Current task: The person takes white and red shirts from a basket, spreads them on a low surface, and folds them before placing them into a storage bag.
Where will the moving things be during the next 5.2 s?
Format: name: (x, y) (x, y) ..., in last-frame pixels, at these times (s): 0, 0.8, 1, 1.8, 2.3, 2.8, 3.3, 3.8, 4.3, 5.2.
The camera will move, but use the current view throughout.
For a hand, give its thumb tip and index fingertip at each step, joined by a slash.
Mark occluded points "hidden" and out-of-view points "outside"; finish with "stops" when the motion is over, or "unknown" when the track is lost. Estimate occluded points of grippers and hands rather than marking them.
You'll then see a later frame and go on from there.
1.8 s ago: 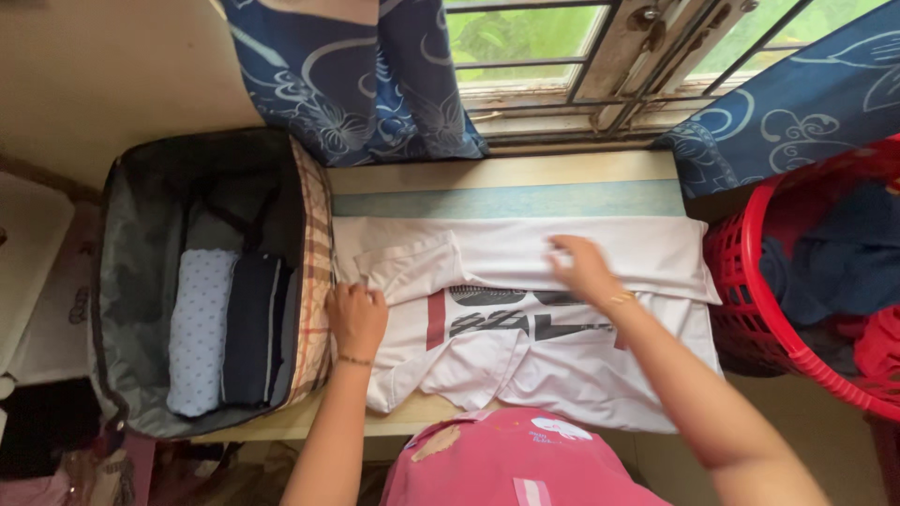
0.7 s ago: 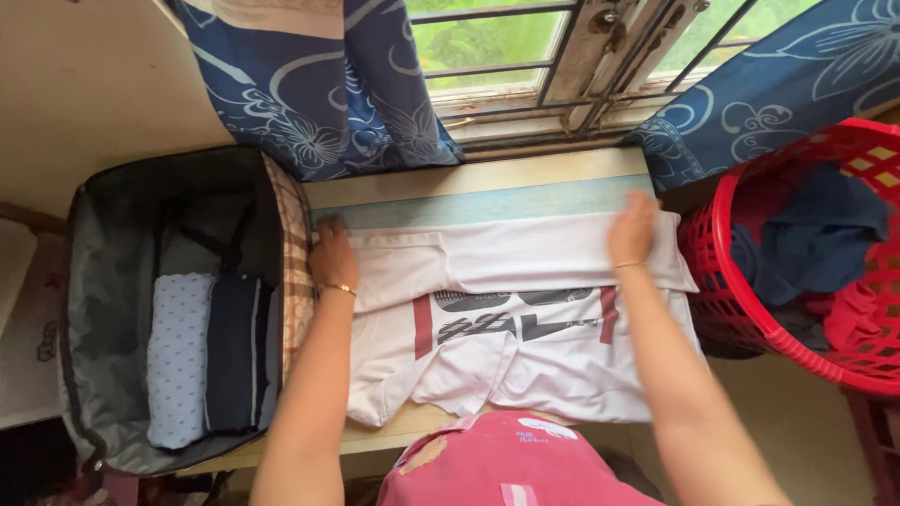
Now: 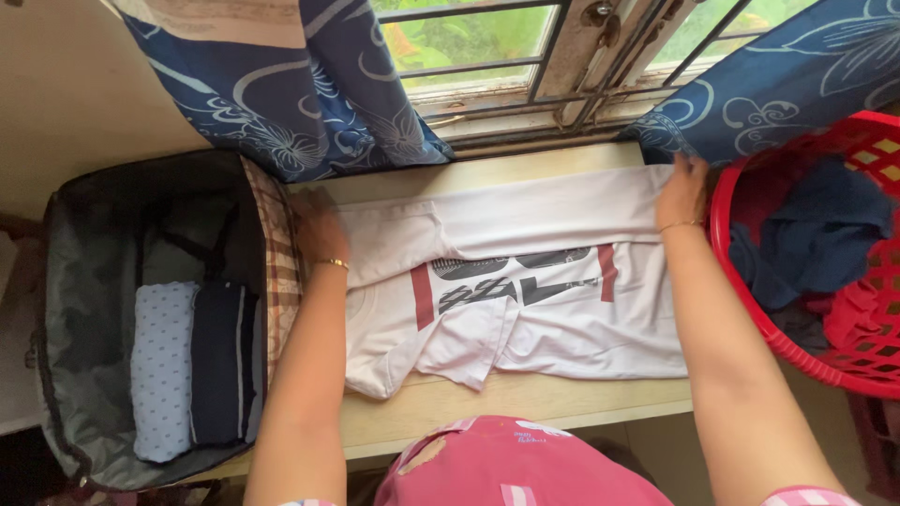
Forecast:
white printed T-shirt: (503, 274) (497, 281) (498, 284) (505, 299) (510, 312) (518, 315) (507, 334) (505, 316) (501, 300) (501, 302)
left hand: (328, 211)/(318, 195) (350, 348)/(325, 361) (328, 350)/(321, 356) (448, 386)/(448, 365) (441, 453)/(438, 428) (435, 419)/(438, 400) (393, 420)/(401, 397) (393, 344)/(398, 329) (390, 255)/(392, 244) (351, 390)/(332, 370)
right hand: (672, 182)/(672, 160) (678, 305)/(671, 321) (690, 305)/(701, 315) (713, 351)/(710, 352) (736, 364)/(749, 355) (759, 377)/(784, 367) (742, 403)/(738, 388) (763, 353)/(786, 351) (719, 275)/(723, 273) (417, 229)/(416, 207)

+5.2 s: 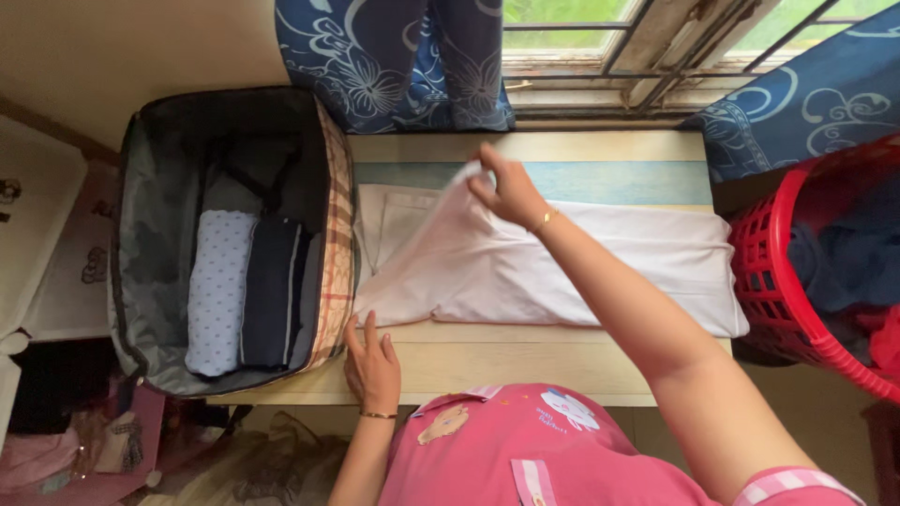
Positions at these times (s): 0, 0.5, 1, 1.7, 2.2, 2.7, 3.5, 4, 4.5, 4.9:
left hand: (386, 335)/(371, 313) (416, 289)/(418, 282) (396, 311)/(399, 288) (391, 302)/(392, 296) (431, 242)/(435, 247) (370, 229)/(413, 230) (376, 230)/(377, 236) (397, 246)/(376, 226) (416, 315)/(411, 308) (410, 323)/(400, 319)
right hand: (471, 184)/(473, 162) (448, 150)/(446, 138) (531, 205)/(542, 173) (671, 263)/(714, 245) (469, 174)/(490, 156) (469, 338)/(467, 326) (511, 250)/(510, 270) (503, 255)/(512, 254) (490, 278)/(508, 266) (495, 282)/(508, 275)

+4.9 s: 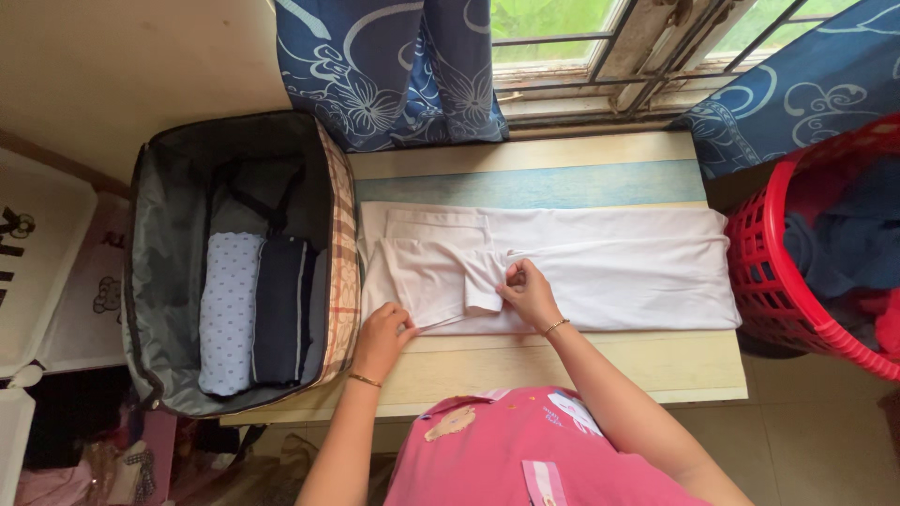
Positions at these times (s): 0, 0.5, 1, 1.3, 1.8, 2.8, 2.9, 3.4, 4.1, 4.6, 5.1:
white printed T-shirt: (555, 267) (558, 268) (551, 269) (553, 267) (541, 269) (626, 286) (629, 289) (554, 276) (512, 279) stops
left hand: (416, 331)/(406, 326) (392, 335)/(391, 323) (391, 252)/(382, 254) (391, 243)/(376, 220) (462, 291)/(455, 258) (502, 314)/(512, 279) (516, 317)/(526, 284) (427, 221)/(481, 224) (442, 234)/(426, 230) (442, 265)/(422, 238) (465, 266)/(459, 235)
right hand: (497, 287)/(510, 279) (498, 286)/(501, 280) (489, 296)/(486, 261) (494, 294)/(505, 251) (716, 264)/(730, 267) (841, 294)/(822, 272) (843, 301)/(824, 271) (494, 262)/(528, 209) (599, 238)/(610, 237) (602, 231)/(606, 226) (551, 287)/(567, 251)

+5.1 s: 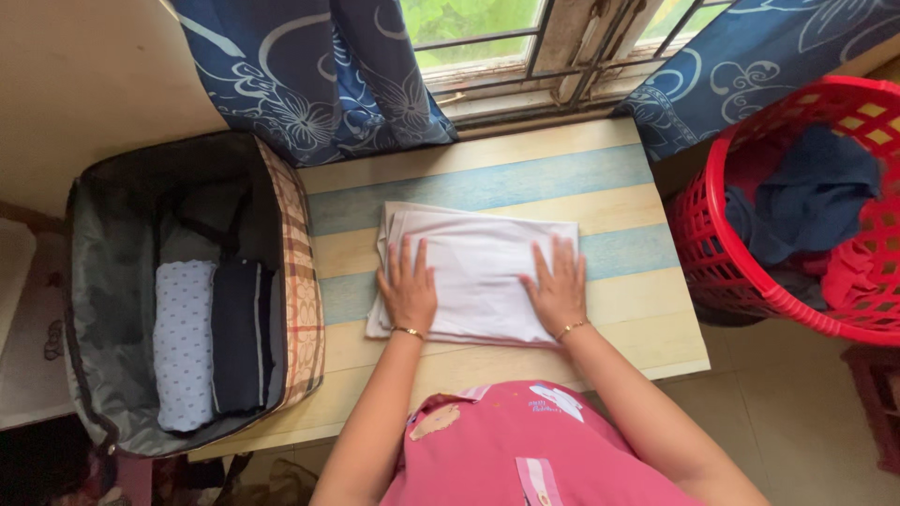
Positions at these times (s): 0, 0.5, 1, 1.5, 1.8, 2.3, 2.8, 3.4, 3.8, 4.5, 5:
white printed T-shirt: (482, 275) (489, 253) (510, 230) (498, 233) (499, 234) (488, 257) (484, 254) (490, 257) (489, 260) (491, 259) (490, 249)
left hand: (434, 272)/(424, 242) (433, 301)/(429, 277) (426, 270)/(416, 268) (441, 326)/(443, 297) (437, 316)/(449, 297) (452, 300)/(440, 307) (477, 329)/(497, 308) (433, 309)/(418, 306) (447, 295)/(435, 291) (455, 337)/(480, 314) (467, 309)/(458, 292)
right hand: (520, 283)/(531, 247) (550, 246)/(520, 218) (498, 334)/(499, 309) (526, 339)/(511, 310) (515, 335)/(508, 307) (534, 312)/(532, 311) (529, 289)/(527, 302) (553, 298)/(542, 287) (539, 292)/(554, 281) (521, 349)/(509, 314) (530, 291)/(525, 280)

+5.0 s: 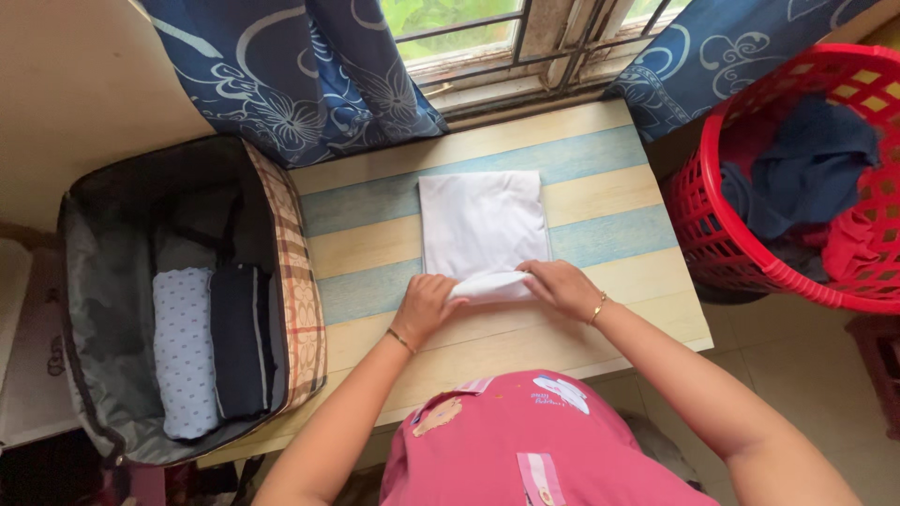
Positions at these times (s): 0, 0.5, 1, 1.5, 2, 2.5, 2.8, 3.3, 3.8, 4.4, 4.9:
white printed T-shirt: (485, 239) (483, 232) (485, 230) (489, 245) (488, 236) (487, 253) (488, 253) (495, 261) (489, 269) (146, 218) (174, 195)
left hand: (465, 301)/(455, 285) (466, 274)/(474, 261) (489, 294)/(484, 252) (490, 284)/(475, 270) (485, 238)/(473, 249) (500, 284)/(477, 263) (493, 243)/(478, 250) (506, 251)/(486, 240) (510, 290)/(482, 253) (207, 201)/(178, 204) (196, 178)/(175, 183)
right hand: (528, 279)/(522, 269) (529, 251)/(531, 251) (502, 284)/(503, 256) (503, 285)/(500, 270) (493, 266)/(497, 242) (493, 289)/(495, 260) (490, 289)/(497, 246) (504, 260)/(504, 241) (496, 272)/(511, 249) (348, 225)/(323, 198) (298, 245)/(264, 236)

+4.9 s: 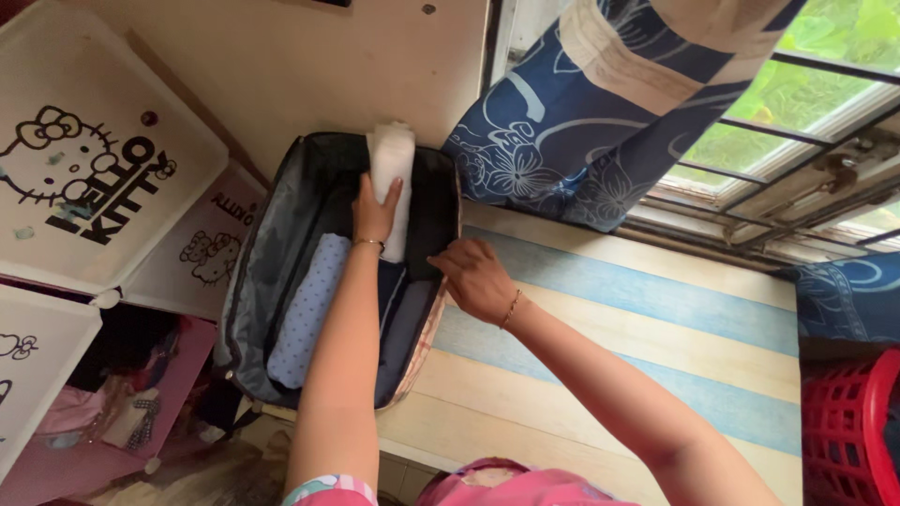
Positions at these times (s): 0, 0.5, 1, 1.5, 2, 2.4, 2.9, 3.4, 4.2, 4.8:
white printed T-shirt: (392, 190) (400, 190) (411, 206) (407, 207) (410, 202) (412, 212) stops
left hand: (400, 178)/(379, 172) (406, 186)/(379, 174) (404, 189)/(395, 199) (394, 208)/(388, 222) (406, 207)/(401, 204) (571, 306)/(573, 299) (594, 410)/(609, 390) stops
right hand: (453, 277)/(433, 255) (427, 157)/(429, 153) (431, 154)/(423, 143) (450, 228)/(461, 177) (483, 275)/(493, 238) (784, 367)/(794, 355) outside outside outside outside

